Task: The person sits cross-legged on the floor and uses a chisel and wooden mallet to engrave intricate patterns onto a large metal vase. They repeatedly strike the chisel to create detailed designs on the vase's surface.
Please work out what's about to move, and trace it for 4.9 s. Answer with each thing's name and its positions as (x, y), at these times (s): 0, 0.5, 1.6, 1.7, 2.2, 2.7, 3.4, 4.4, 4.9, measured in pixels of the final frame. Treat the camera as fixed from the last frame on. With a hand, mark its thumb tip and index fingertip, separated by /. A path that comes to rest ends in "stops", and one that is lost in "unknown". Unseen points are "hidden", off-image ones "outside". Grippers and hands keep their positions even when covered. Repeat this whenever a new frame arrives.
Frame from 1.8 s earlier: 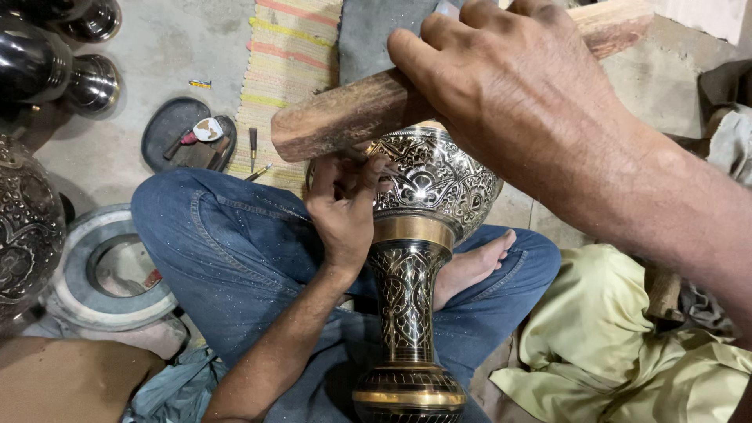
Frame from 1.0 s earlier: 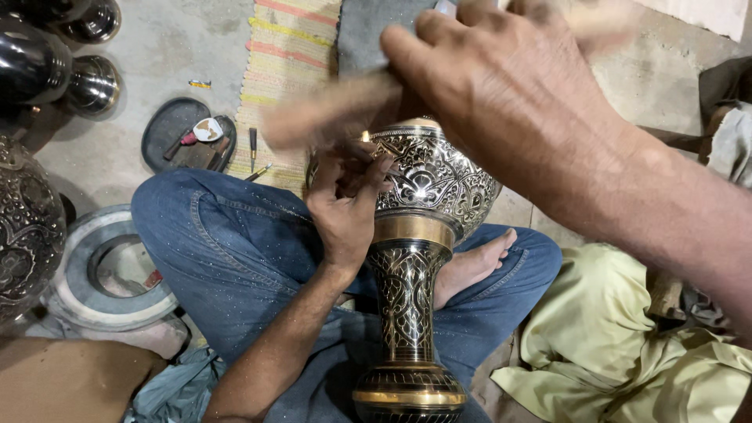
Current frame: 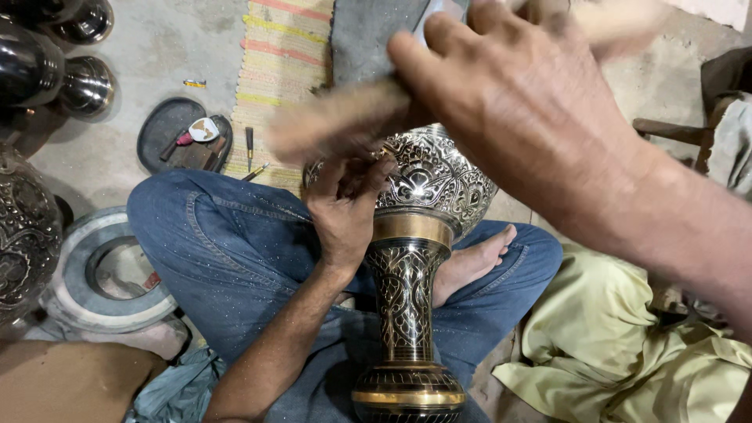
wooden mallet stick: (464, 78) (495, 79) (484, 81) (497, 75) (515, 72) (483, 83) (530, 86) (534, 106) (517, 111)
left hand: (386, 168)/(375, 162) (392, 168)/(379, 165) (398, 164)/(383, 152) (396, 164)/(381, 152) (399, 166)/(389, 155) (401, 171)/(389, 149) (407, 169)/(390, 162) (411, 178)/(396, 162) (414, 177)/(400, 169)
right hand: (448, 88)/(442, 66) (482, 102)/(449, 60) (453, 96)/(457, 73) (460, 94)/(462, 67) (489, 79)/(474, 47) (453, 109)/(471, 71) (485, 86)/(490, 66) (492, 110)/(516, 91) (496, 121)/(506, 96)

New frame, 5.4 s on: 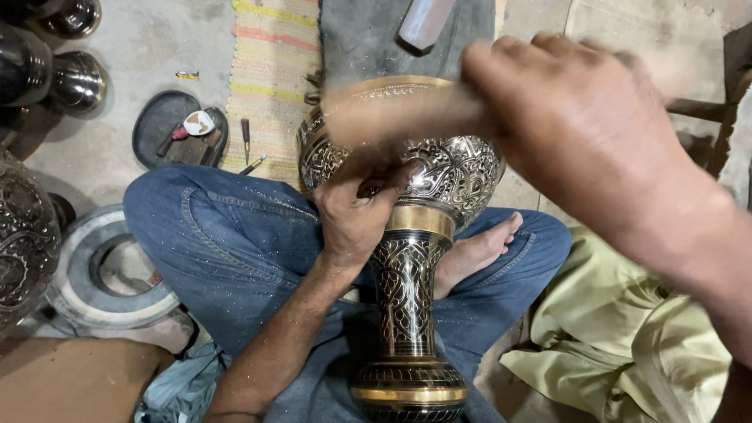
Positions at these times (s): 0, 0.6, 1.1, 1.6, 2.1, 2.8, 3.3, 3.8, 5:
wooden mallet stick: (505, 99) (492, 123) (509, 196) (550, 204) (579, 190) (544, 176) (593, 163) (546, 158) (551, 139)
small metal chisel: hidden hidden (469, 151) (475, 176) (479, 165) (476, 157) (475, 152) (463, 141) (449, 137)
left hand: (410, 173)/(397, 162) (413, 177)/(397, 164) (456, 169)/(485, 142) (455, 192)/(485, 178) (464, 185)/(494, 158) (459, 178)/(491, 153) (451, 171)/(477, 146) (444, 165)/(463, 133) (438, 160)/(454, 128)
right hand: (484, 110)/(499, 83) (501, 137)/(514, 101) (507, 227)/(529, 185) (556, 185)/(574, 191) (548, 185)/(577, 177) (547, 185)/(574, 171) (545, 177)/(572, 164) (550, 172)/(577, 152) (565, 153)/(585, 137)

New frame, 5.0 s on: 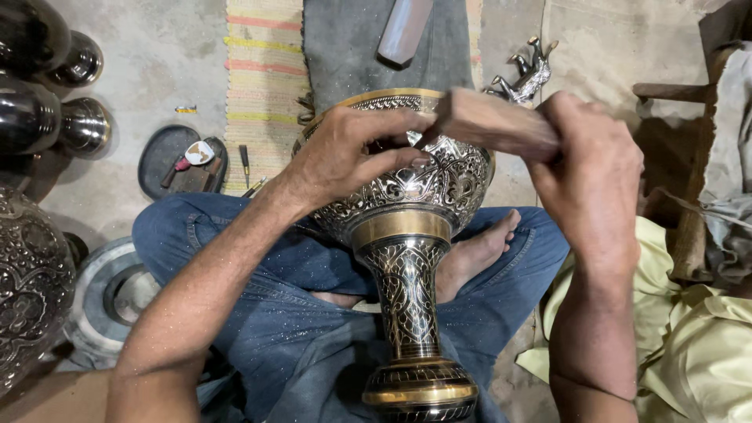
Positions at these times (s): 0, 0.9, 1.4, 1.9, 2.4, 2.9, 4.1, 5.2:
wooden mallet stick: (523, 132) (495, 111) (475, 48) (523, 59) (481, 81) (542, 69) (524, 69) (498, 84)
small metal chisel: (425, 139) (371, 137) (368, 145) (379, 157) (373, 148) (386, 153) (391, 146) (405, 132)
left hand: (417, 162)/(429, 129) (390, 145)/(379, 134) (397, 156)/(380, 153) (397, 159)/(379, 158) (399, 156)/(382, 154) (405, 160)/(387, 145) (400, 160)/(396, 149) (406, 160)/(402, 146)
right hand: (538, 144)/(553, 126) (491, 110)/(489, 92) (461, 46)/(466, 25) (474, 76)/(468, 39) (456, 97)/(481, 56) (484, 71)/(497, 45) (490, 88)/(503, 56) (493, 99)/(514, 72)

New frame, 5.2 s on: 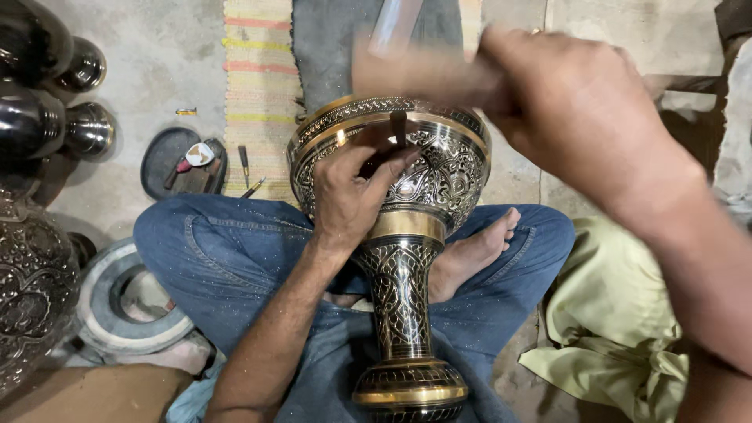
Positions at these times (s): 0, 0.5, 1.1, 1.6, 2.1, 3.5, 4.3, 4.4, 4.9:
wooden mallet stick: (488, 80) (510, 129) (503, 173) (509, 84) (519, 7) (527, 10) (528, 20) (548, 43) (527, 27)
small metal chisel: (399, 132) (264, 146) (268, 89) (418, 89) (417, 82) (420, 83) stops
large engraved metal vase with gold bands: (399, 226) (392, 232) (380, 234) (387, 230) stops
left hand: (401, 160)/(397, 146) (271, 148)/(279, 150) (277, 99)/(271, 103) (434, 112)/(422, 85) (431, 107)/(416, 90) (432, 109)/(419, 93) stops
right hand: (484, 96)/(502, 68) (475, 137)/(479, 136) (485, 167)/(476, 168) (498, 103)/(518, 75) (509, 42)/(526, 13) (530, 42)/(537, 11) (536, 44)/(537, 15) (533, 46)/(534, 21) (536, 45)/(543, 19)

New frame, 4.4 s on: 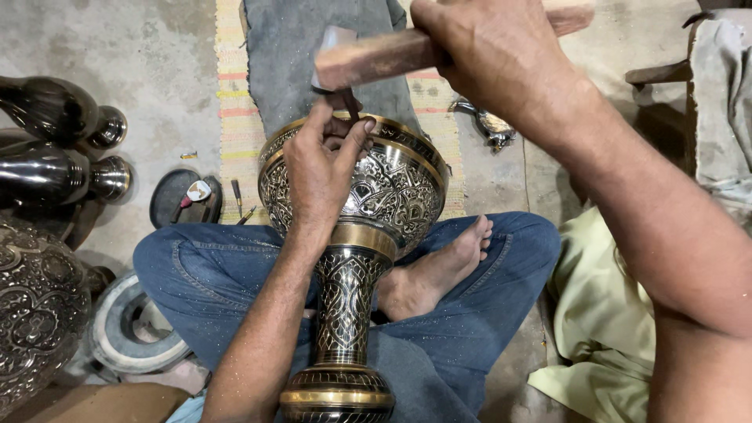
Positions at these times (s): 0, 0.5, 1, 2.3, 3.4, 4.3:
wooden mallet stick: (452, 45) (418, 35) (457, 50) (426, 42) (461, 70) (462, 75)
small metal chisel: (351, 106) (352, 101) (354, 110) (355, 115) (368, 119) (383, 117)
left hand: (364, 120)/(354, 110) (365, 125)/(354, 107) (368, 126)/(354, 114) (368, 132)/(356, 119) (375, 137)/(367, 125) (390, 139)/(376, 130)
right hand: (441, 50)/(431, 28) (434, 49)/(428, 26) (437, 57)/(423, 20) (440, 51)/(437, 25) (441, 75)/(440, 44) (457, 85)/(459, 54)

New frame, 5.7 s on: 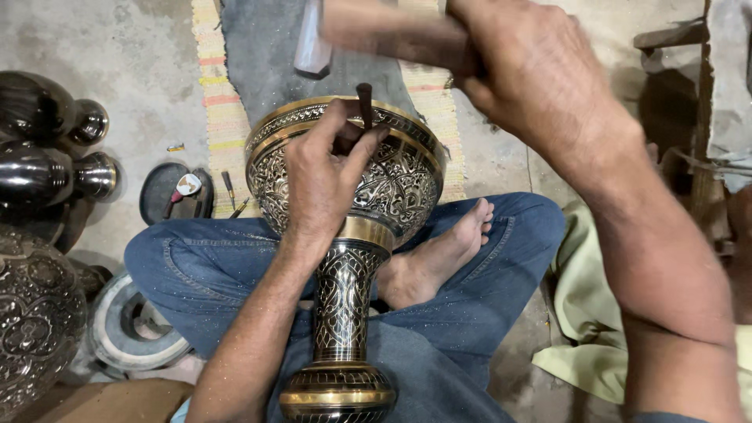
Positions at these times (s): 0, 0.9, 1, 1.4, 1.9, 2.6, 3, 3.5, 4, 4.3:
wooden mallet stick: (447, 42) (495, 61) (442, 62) (446, 71) (492, 78) (486, 79) (491, 80) (457, 69) (485, 83) (494, 87)
small metal chisel: (365, 108) (364, 130) (360, 119) (364, 119) (369, 130) (373, 135) (378, 133) (395, 126) (387, 130) (393, 133)
left hand: (375, 133)/(363, 115) (371, 142)/(358, 128) (373, 142)/(361, 134) (378, 142)/(363, 132) (380, 141)/(365, 129) (384, 143)/(372, 125) (388, 145)/(376, 136) (398, 152)/(391, 129) (392, 150)/(385, 132) (399, 152)/(395, 125)
right hand: (467, 59)/(460, 19) (474, 55)/(472, 47) (468, 66)/(472, 52) (469, 70)/(468, 54) (470, 83)/(473, 56) (473, 74)/(474, 55) (482, 82)/(478, 56) (470, 99)/(476, 66) (477, 92)/(483, 64) (490, 100)/(494, 57)

